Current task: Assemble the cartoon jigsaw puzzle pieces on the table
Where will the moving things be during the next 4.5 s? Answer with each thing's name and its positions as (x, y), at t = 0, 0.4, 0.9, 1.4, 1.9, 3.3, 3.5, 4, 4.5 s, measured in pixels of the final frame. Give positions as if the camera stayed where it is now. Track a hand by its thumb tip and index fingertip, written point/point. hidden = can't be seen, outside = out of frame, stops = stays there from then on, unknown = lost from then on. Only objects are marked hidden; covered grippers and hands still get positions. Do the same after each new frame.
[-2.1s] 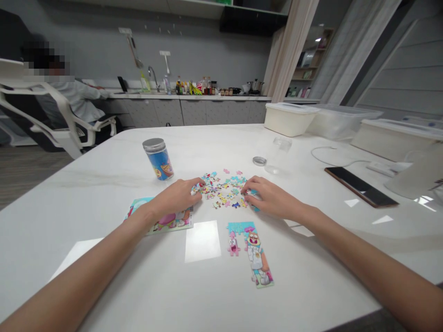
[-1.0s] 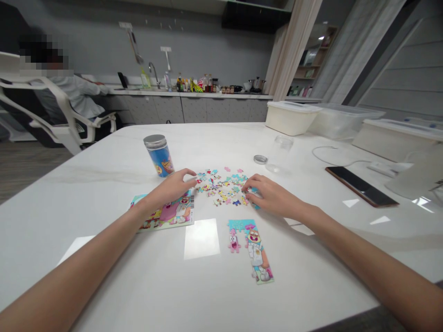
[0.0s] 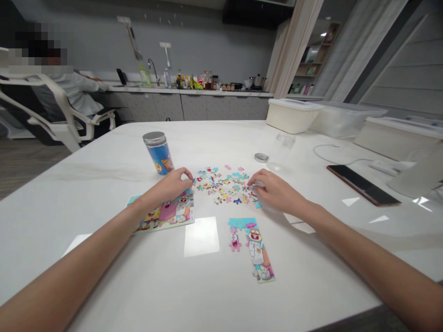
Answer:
turquoise puzzle piece: hidden hidden hidden hidden hidden (249, 203) (245, 213) (243, 219) (242, 219)
left hand: (191, 184)/(192, 181) (190, 185)/(192, 183) (190, 185)/(192, 183) (191, 186)/(192, 183) (190, 185)/(192, 183) (210, 204)/(209, 203) (219, 233)/(218, 236) (237, 227)/(234, 221) (240, 214)/(234, 223)
right hand: (257, 187)/(248, 188) (261, 185)/(250, 185) (250, 190)/(238, 188) (252, 184)/(240, 179) (254, 181)/(245, 176) (244, 201)/(241, 202) (246, 211)/(240, 214) (245, 217)/(238, 214) (241, 223)/(241, 219)

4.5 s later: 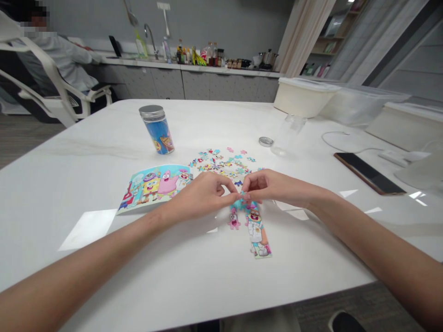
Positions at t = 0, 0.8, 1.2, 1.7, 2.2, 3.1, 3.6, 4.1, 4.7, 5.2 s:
turquoise puzzle piece: (242, 200) (242, 205) (241, 205) (240, 209) (241, 212) (242, 215) (242, 215) (241, 210) stops
left hand: (241, 195)/(234, 203) (225, 226)/(238, 232) (224, 226)/(235, 234) (225, 225)/(229, 237) (224, 224)/(227, 237) (226, 225)/(231, 237) (226, 225)/(234, 236) (227, 223)/(235, 215) (230, 228)/(242, 214) (232, 222)/(239, 216)
right hand: (242, 203)/(242, 199) (243, 205)/(240, 204) (243, 207)/(239, 205) (243, 208)/(240, 209) (246, 209)/(242, 212) (248, 219)/(246, 227) (246, 219)/(246, 229) (271, 157)/(264, 163) (282, 168)/(274, 168) (274, 179)/(274, 177)

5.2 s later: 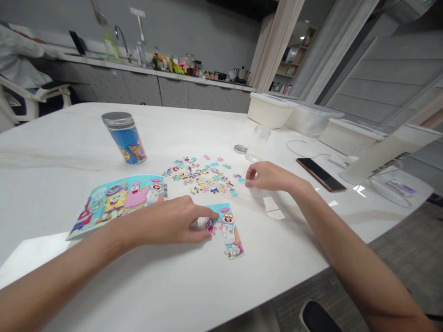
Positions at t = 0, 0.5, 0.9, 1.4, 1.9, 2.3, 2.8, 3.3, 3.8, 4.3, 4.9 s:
pink puzzle piece: (247, 184) (228, 199) (223, 210) (223, 214) (219, 228) stops
left hand: (208, 231)/(216, 224) (200, 234)/(210, 232) (198, 237)/(212, 237) (198, 236)/(209, 242) (198, 235)/(208, 245) (197, 235)/(209, 245) (198, 234)/(208, 247) (197, 235)/(205, 248) (199, 235)/(208, 242) (199, 229)/(207, 213) (172, 190)/(172, 184)
right hand: (248, 185)/(248, 182) (226, 197)/(225, 193) (220, 205)/(217, 206) (220, 213)/(216, 213) (220, 222)/(216, 224) (220, 222)/(216, 225) (222, 223)/(216, 226) (222, 234)/(227, 245) (221, 228)/(233, 237) (228, 179)/(225, 182) (224, 187)/(229, 172)

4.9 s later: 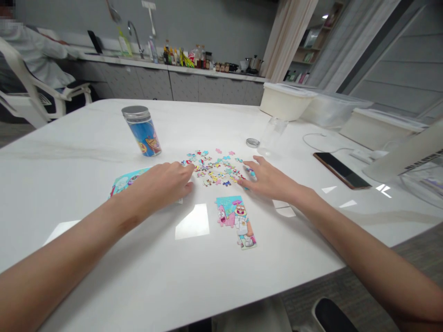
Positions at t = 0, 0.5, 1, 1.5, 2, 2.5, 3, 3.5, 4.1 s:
pile of loose puzzle pieces: (217, 169) (211, 167) (208, 167) (210, 169) (210, 169) (209, 169) (206, 170) stops
left hand: (186, 182)/(185, 176) (177, 176)/(176, 183) (185, 174)/(190, 173) (187, 184)/(192, 180) (184, 178)/(185, 174) (184, 178)/(184, 176) (186, 181)/(190, 177) (184, 180)/(186, 176) (188, 184)/(193, 176)
right hand: (236, 180)/(241, 165) (228, 178)/(230, 161) (217, 166)/(209, 157) (234, 148)/(226, 150) (229, 145)/(219, 151) (219, 159)/(211, 159) (212, 174)/(207, 168) (211, 171)/(202, 170) (211, 174)/(206, 170)

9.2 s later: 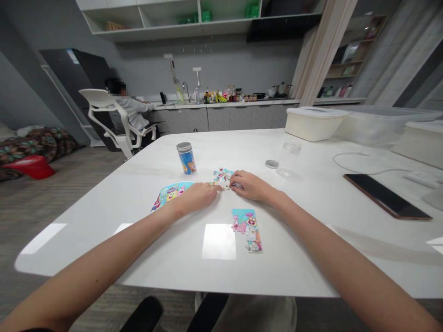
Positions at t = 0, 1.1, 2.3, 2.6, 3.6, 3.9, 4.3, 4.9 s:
right hand: (233, 188)/(230, 189) (236, 186)/(231, 189) (235, 186)/(229, 189) (236, 186)/(228, 188) (240, 183)/(228, 185) (240, 185)/(229, 187) (237, 184)/(230, 187) (235, 185)/(230, 187)

